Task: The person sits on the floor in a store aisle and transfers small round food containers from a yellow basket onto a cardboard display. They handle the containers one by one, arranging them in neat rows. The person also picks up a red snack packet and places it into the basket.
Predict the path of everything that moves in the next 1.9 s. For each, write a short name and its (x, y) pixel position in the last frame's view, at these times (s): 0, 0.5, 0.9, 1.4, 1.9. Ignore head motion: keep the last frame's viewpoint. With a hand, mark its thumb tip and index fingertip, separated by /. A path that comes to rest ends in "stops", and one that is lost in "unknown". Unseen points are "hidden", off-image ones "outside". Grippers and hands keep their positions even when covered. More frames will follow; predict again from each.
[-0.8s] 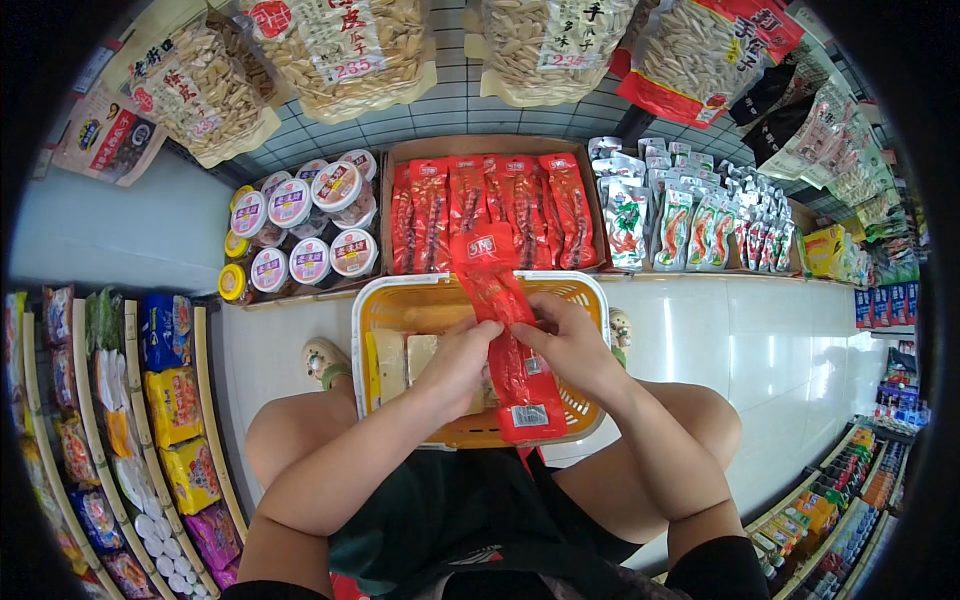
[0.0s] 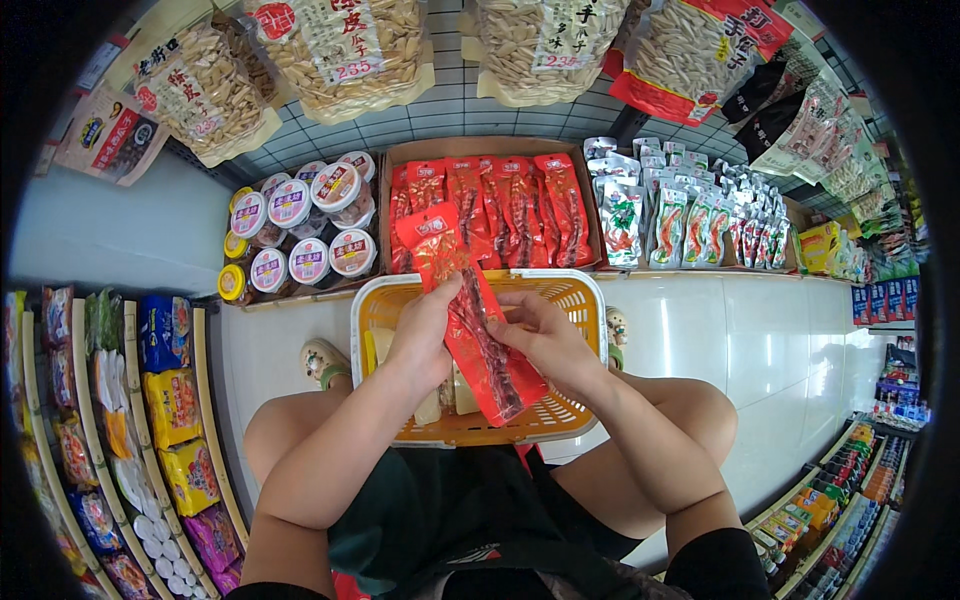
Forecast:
red snack packet: (470, 312) (468, 312) (497, 263) (518, 209) (512, 215)
left hand: (454, 272)/(469, 276) (458, 281)/(471, 281) (448, 268)/(449, 266) (413, 243)/(418, 239) (420, 245)/(428, 236)
right hand: (489, 322)/(490, 303) (484, 342)/(484, 313) (499, 292)/(512, 263) (503, 231)/(521, 217) (536, 234)/(532, 224)

